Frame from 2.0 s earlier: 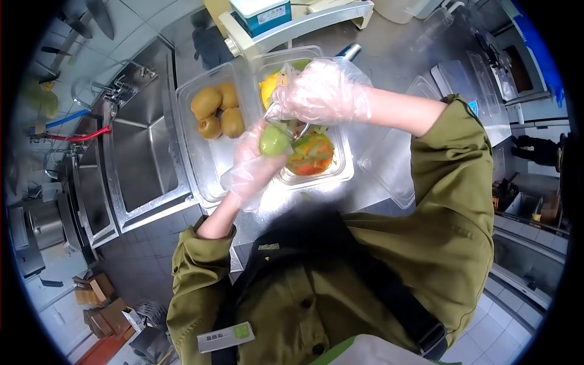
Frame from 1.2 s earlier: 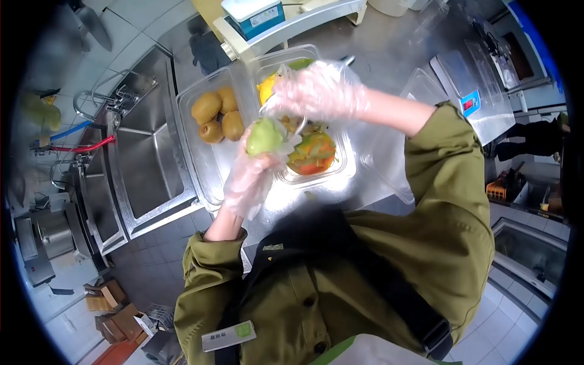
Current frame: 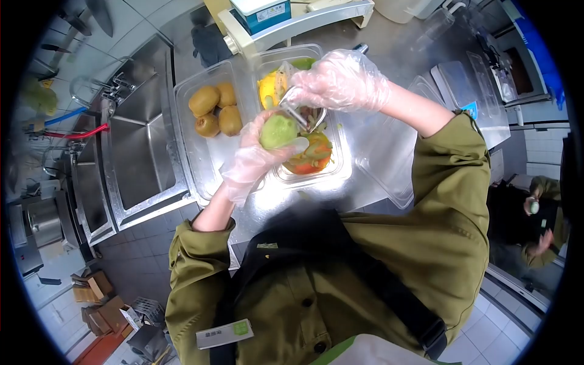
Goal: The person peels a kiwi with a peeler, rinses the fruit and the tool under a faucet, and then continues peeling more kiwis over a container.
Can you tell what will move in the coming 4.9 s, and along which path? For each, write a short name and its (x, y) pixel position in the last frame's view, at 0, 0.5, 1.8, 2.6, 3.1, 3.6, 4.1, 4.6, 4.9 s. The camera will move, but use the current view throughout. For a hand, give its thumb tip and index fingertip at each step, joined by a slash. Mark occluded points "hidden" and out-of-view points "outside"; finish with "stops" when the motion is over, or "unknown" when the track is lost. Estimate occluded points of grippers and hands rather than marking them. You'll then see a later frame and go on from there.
peeled green kiwi: (278, 132) (267, 125) (279, 134) (271, 132) (266, 132) (268, 130) (265, 126) (261, 128) (266, 128)
metal peeler: (303, 109) (289, 106) (294, 107) (286, 116) (291, 102) (283, 122) (283, 110) (292, 102) (287, 112)
left hand: (294, 146)/(281, 114) (290, 138)/(271, 103) (279, 151)/(280, 113) (281, 149)/(272, 113) (277, 148)/(271, 118) (280, 130)/(266, 107) (277, 137)/(263, 110) (274, 136)/(260, 108) (270, 136)/(260, 106)
right hand: (296, 98)/(307, 87) (281, 89)/(285, 84) (284, 97)/(295, 80) (276, 103)/(286, 91) (282, 100)/(291, 85) (270, 111)/(283, 94) (275, 103)/(289, 93) (284, 96)/(299, 85) (279, 105)/(296, 96)

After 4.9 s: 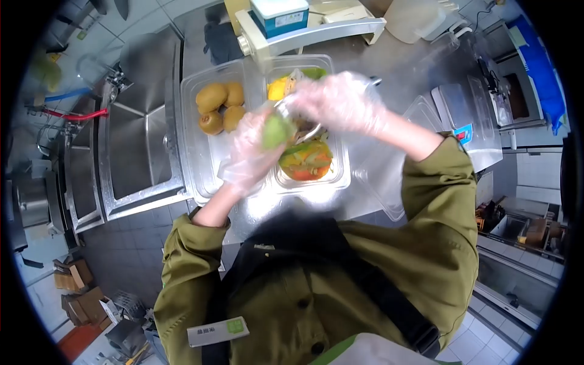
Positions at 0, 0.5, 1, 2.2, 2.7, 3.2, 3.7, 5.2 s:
peeled green kiwi: (276, 130) (266, 131) (265, 135) (294, 152) (288, 144) (275, 121) (281, 127) (280, 122)
metal peeler: (300, 117) (307, 103) (315, 98) (314, 159) (316, 148) (314, 112) (306, 125) (297, 129)
left hand: (279, 139)/(273, 108) (283, 140)/(272, 115) (282, 145)/(273, 113) (310, 173)/(313, 134) (295, 162)/(302, 134) (282, 128)/(279, 102) (281, 135)/(283, 105) (287, 129)/(281, 104)
right hand: (294, 109)/(310, 103) (309, 88)/(307, 86) (308, 85)/(327, 83) (317, 151)/(299, 137) (310, 135)/(289, 125) (293, 108)/(290, 115) (287, 115)/(296, 132) (295, 127)/(295, 115)

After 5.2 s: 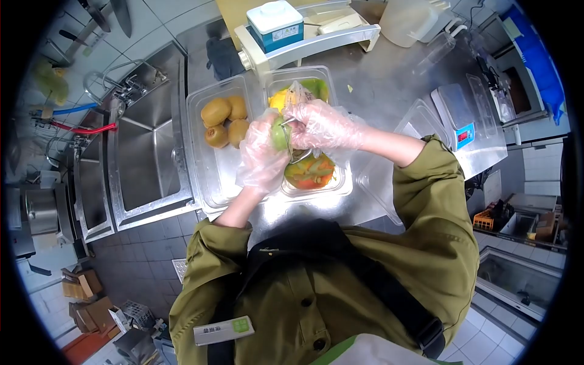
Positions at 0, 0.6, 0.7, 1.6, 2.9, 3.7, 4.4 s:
peeled green kiwi: (280, 133) (272, 141) (273, 140) (276, 141) (281, 125) (296, 145) (296, 150)
metal peeler: (296, 140) (313, 134) (312, 133) (294, 128) (311, 126) (323, 128) (308, 139)
left hand: (287, 140)/(280, 117) (291, 152)/(277, 124) (290, 151)/(279, 122) (287, 150)/(278, 125) (263, 118)/(282, 108) (316, 153)/(302, 126) (314, 159)/(297, 132)
right hand: (294, 137)/(293, 127) (300, 124)/(286, 119) (300, 126)/(288, 122) (293, 117)/(293, 106) (304, 135)/(293, 124) (309, 130)/(301, 123) (301, 121)/(298, 111)

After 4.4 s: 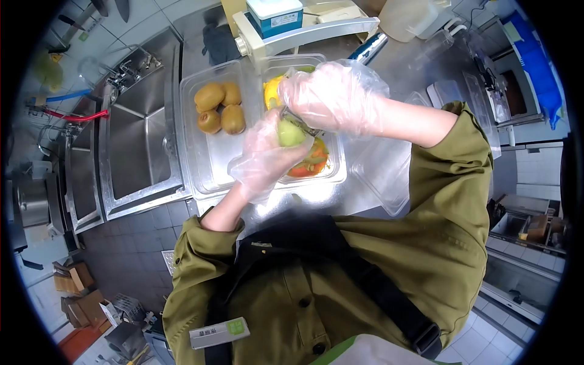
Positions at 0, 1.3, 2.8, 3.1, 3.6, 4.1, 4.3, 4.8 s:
peeled green kiwi: (291, 131) (279, 136) (269, 123) (279, 125) (283, 126) (264, 118) (270, 118) (271, 124)
metal peeler: (304, 120) (304, 95) (304, 109) (306, 128) (300, 129) (310, 109) (306, 114) (294, 121)
left hand: (309, 141)/(293, 114) (295, 144)/(283, 125) (274, 125)/(266, 108) (289, 132)/(279, 109) (298, 128)/(288, 110) (288, 117)/(266, 101) (287, 122)/(269, 102) (294, 133)/(274, 108)
right hand: (297, 102)/(295, 91) (297, 90)/(302, 84) (291, 103)/(287, 102) (294, 120)/(295, 112) (295, 115)/(290, 111) (293, 105)/(292, 100) (288, 110)/(287, 107) (291, 114)/(285, 109)

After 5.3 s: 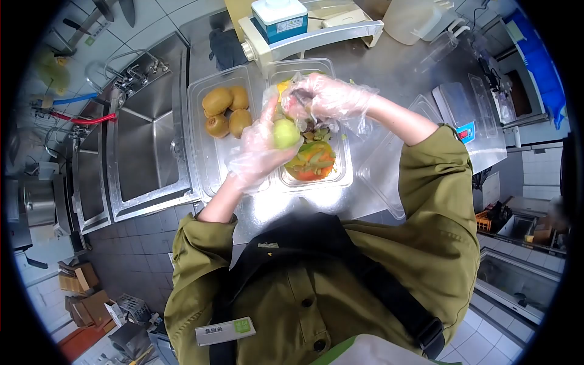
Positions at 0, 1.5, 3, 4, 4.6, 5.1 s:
peeled green kiwi: (286, 133) (288, 146) (120, 137) (151, 121) (133, 119) (133, 119)
metal peeler: (307, 105) (305, 151) (162, 71) (158, 135) (172, 147) (172, 148)
left hand: (296, 142)/(275, 101) (296, 166)/(289, 121) (117, 129)/(121, 124) (147, 116)/(152, 118) (130, 115)/(133, 109) (126, 115)/(134, 110)
right hand: (294, 110)/(293, 109) (300, 142)/(297, 134) (159, 71)/(165, 68) (151, 138)/(160, 136) (165, 154)/(171, 151) (167, 147)/(168, 151)

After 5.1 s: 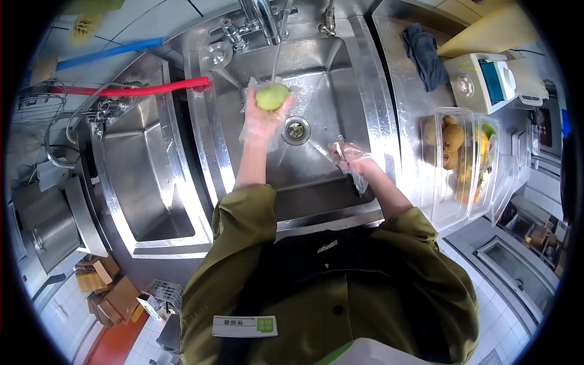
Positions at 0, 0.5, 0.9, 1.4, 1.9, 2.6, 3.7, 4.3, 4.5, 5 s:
peeled green kiwi: (271, 97) (279, 93) (271, 100) (265, 102) (263, 97) (263, 97) (263, 96) (276, 108) (272, 115) (271, 114)
metal peeler: (341, 151) (339, 154) (339, 155) (286, 128) (287, 116) (294, 115) (318, 102) (311, 119) (304, 134) (301, 129)
left hand: (252, 86)/(272, 82) (260, 84)/(277, 81) (254, 95)/(269, 89) (248, 90)/(265, 90) (249, 83)/(264, 84) (249, 82)/(261, 81) (251, 84)/(259, 79) (267, 93)/(268, 92) (266, 103)/(257, 98) (278, 115)/(258, 97)
right hand: (332, 148)/(332, 154) (331, 162)/(328, 157) (331, 163)/(330, 158) (288, 119)/(276, 98) (288, 101)/(278, 93) (283, 108)/(283, 101) (310, 99)/(307, 97) (306, 111)/(302, 103) (295, 120)/(292, 111) (302, 118)/(297, 108)

